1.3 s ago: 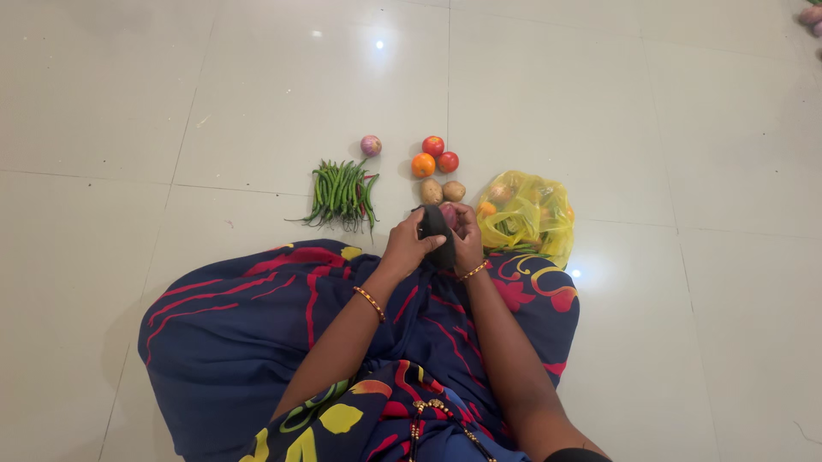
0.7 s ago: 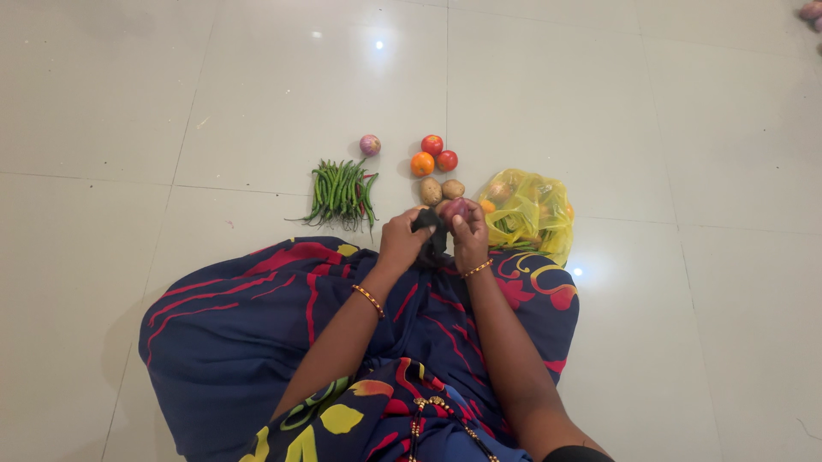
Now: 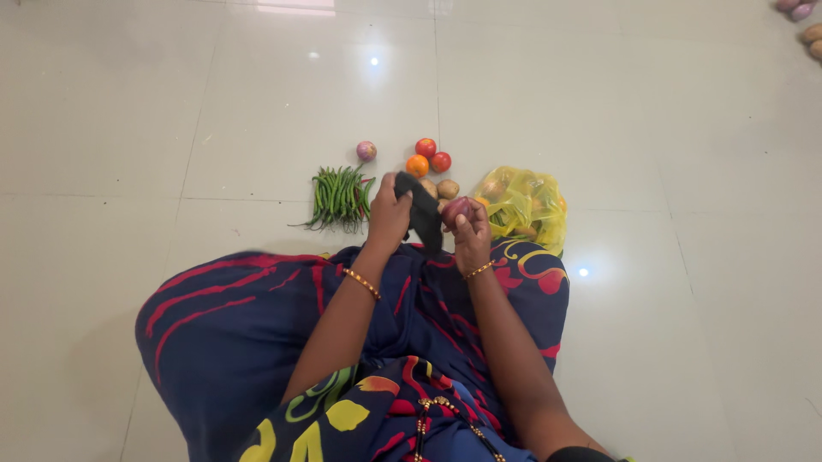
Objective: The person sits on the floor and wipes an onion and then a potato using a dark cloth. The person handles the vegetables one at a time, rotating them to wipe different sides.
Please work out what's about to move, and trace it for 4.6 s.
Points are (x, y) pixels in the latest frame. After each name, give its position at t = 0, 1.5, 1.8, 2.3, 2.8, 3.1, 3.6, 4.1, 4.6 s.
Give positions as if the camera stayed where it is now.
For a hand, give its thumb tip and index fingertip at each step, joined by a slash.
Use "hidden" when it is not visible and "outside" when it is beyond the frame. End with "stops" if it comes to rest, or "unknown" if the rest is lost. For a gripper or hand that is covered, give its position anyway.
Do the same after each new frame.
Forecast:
dark red onion: (457, 212) (418, 219) (418, 214) (428, 205) (418, 214) (427, 206) (415, 217) (421, 214) (433, 204)
dark cloth: (421, 208) (406, 233) (403, 222) (411, 224) (404, 219) (410, 226) (403, 212) (407, 213) (416, 224)
left hand: (409, 191)/(401, 176) (403, 213)/(409, 203) (404, 213)/(408, 198) (413, 223)/(412, 203) (404, 209)/(409, 196) (412, 220)/(415, 206) (404, 210)/(408, 198) (407, 214)/(407, 197) (419, 222)/(417, 200)
right hand: (461, 217)/(464, 201) (410, 232)/(418, 202) (408, 230)/(419, 199) (419, 217)/(430, 194) (409, 230)/(420, 200) (419, 217)/(432, 194) (406, 233)/(416, 203) (410, 230)/(422, 201) (426, 214)/(439, 194)

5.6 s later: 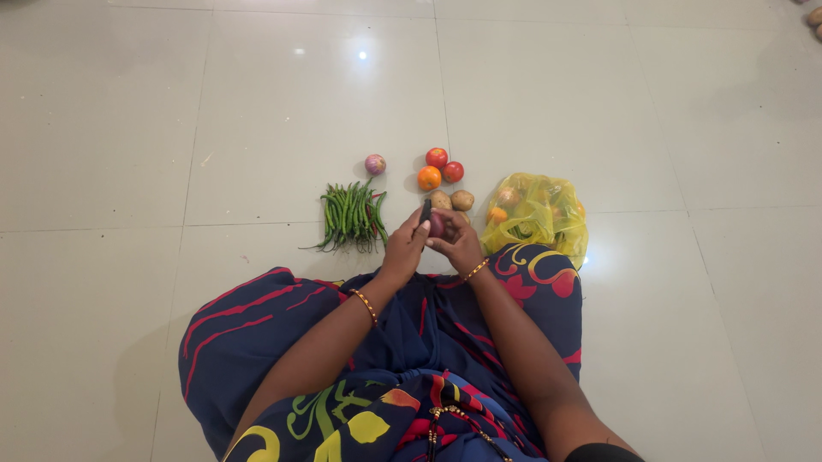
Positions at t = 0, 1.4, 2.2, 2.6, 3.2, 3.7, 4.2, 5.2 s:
dark cloth: (425, 217) (424, 224) (412, 232) (411, 239) (423, 244) (415, 243) (420, 241) (422, 239)
left hand: (425, 224)/(426, 206) (424, 225)/(422, 207) (404, 215)/(419, 216) (399, 217)/(414, 218) (410, 223)/(426, 225) (402, 217)/(417, 220) (407, 221)/(424, 222) (409, 221)/(425, 221)
right hand: (427, 242)/(434, 211) (429, 242)/(438, 211) (415, 253)/(425, 217) (414, 253)/(425, 218) (428, 234)/(442, 207) (422, 244)/(431, 213) (427, 238)/(438, 209) (428, 232)/(442, 206)

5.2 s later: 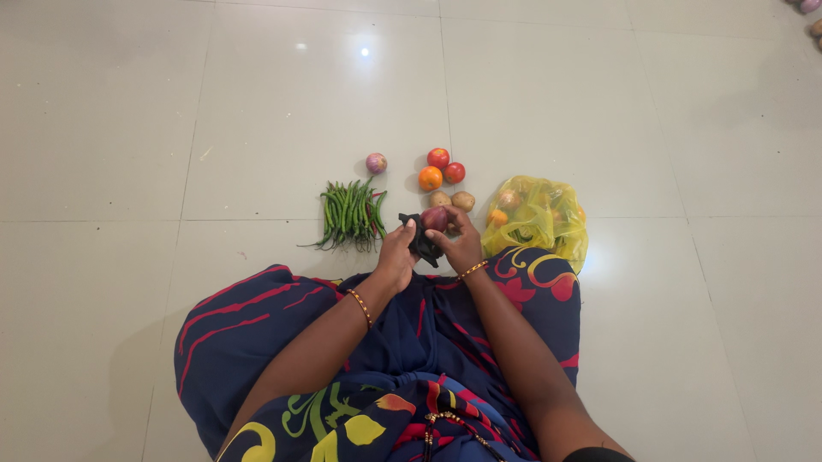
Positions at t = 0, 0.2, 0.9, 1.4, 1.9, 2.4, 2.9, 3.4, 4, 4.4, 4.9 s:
dark cloth: (421, 240) (421, 240) (426, 212) stops
left hand: (409, 221)/(424, 222) (407, 221)/(423, 223) (427, 222)/(430, 210) (418, 216)/(429, 214) (419, 221)/(426, 215) (421, 221)/(427, 216) (418, 218)/(427, 217) (422, 220)/(428, 218) (418, 218)/(427, 215) (421, 221)/(427, 219) (425, 223)/(427, 219)
right hand: (427, 233)/(442, 207) (427, 235)/(441, 208) (429, 238)/(439, 210) (431, 238)/(443, 210) (437, 225)/(441, 211) (429, 236)/(436, 211) (435, 232)/(434, 210) (430, 234)/(440, 212) (434, 237)/(428, 213) (442, 223)/(439, 213) (432, 233)/(435, 210)

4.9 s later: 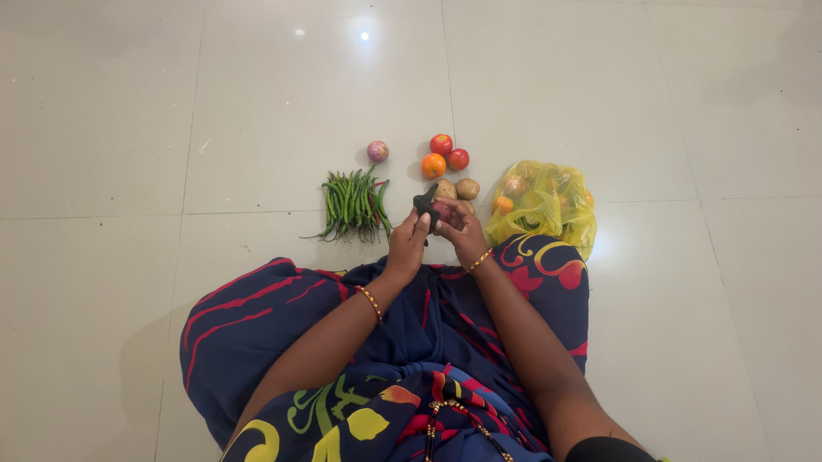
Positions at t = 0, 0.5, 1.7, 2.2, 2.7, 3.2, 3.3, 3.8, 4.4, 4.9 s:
dark red onion: (442, 212) (434, 217) (433, 226) (437, 223) (435, 229) (432, 228) (430, 230) (434, 219) (451, 211) (448, 209)
left hand: (427, 215)/(430, 211) (423, 212)/(429, 210) (418, 208)/(430, 212) (426, 214)/(428, 210) (424, 211)/(432, 215) (410, 206)/(416, 221) (403, 202)/(407, 212) (419, 209)/(420, 198) (441, 231)/(441, 212) (454, 236)/(440, 203)
right hand: (435, 224)/(438, 202) (441, 221)/(441, 204) (439, 228)/(431, 207) (433, 226)/(435, 211) (444, 220)/(440, 209) (450, 221)/(436, 212) (449, 223)/(434, 213) (436, 230)/(438, 204) (454, 213)/(453, 196) (453, 217)/(449, 197)

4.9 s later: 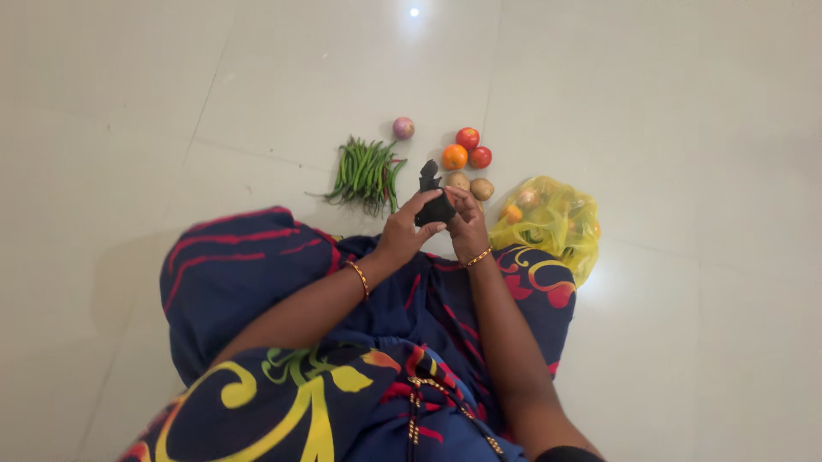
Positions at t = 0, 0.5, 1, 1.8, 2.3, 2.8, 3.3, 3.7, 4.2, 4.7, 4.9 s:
dark cloth: (434, 203) (426, 194) (424, 174) (431, 182) (430, 183) (432, 184) stops
left hand: (445, 227)/(438, 192) (436, 215)/(420, 178) (429, 189)/(424, 167) (435, 200)/(421, 191) (437, 207)/(426, 176) (430, 203)/(428, 171) (433, 208)/(430, 175) stops
right hand: (448, 209)/(448, 189) (450, 204)/(450, 185) (441, 198)/(453, 174) (443, 213)/(449, 186) (453, 201)/(462, 179) (461, 196)/(444, 182) (467, 191)/(447, 187) (444, 204)/(447, 187) (468, 197)/(448, 182) (444, 202)/(450, 184) (452, 202)/(446, 184)

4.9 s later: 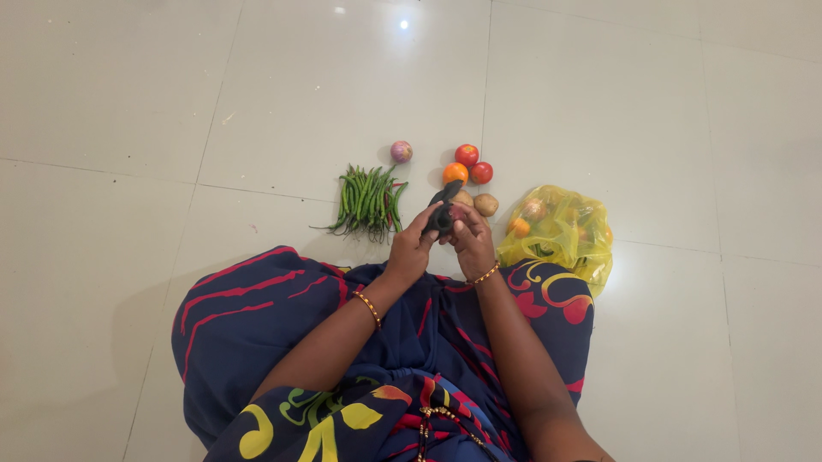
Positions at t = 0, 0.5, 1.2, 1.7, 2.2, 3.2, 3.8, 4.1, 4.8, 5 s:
dark red onion: (455, 216) (439, 235) (457, 222) (458, 223) (453, 229) (452, 232) hidden hidden (435, 239) (436, 233)
dark cloth: (442, 212) (416, 204) (450, 209) (452, 207) (447, 217) (446, 221) (449, 230) (447, 231) (429, 216) (423, 215)
left hand: (438, 232)/(439, 202) (415, 216)/(408, 190) (438, 230)/(439, 205) (439, 234)/(447, 209) (442, 236)/(441, 206) (441, 235)/(443, 205) (447, 246)/(450, 212) (445, 246)/(451, 214) (425, 218)/(422, 211) (423, 216)/(424, 213)
right hand: (459, 223)/(452, 205) (459, 226)/(432, 223) (468, 219)/(454, 207) (473, 222)/(452, 206) (464, 225)/(449, 212) (467, 222)/(449, 209) (469, 213)/(445, 225) (468, 214)/(447, 231) (439, 236)/(435, 220) (441, 233)/(438, 213)

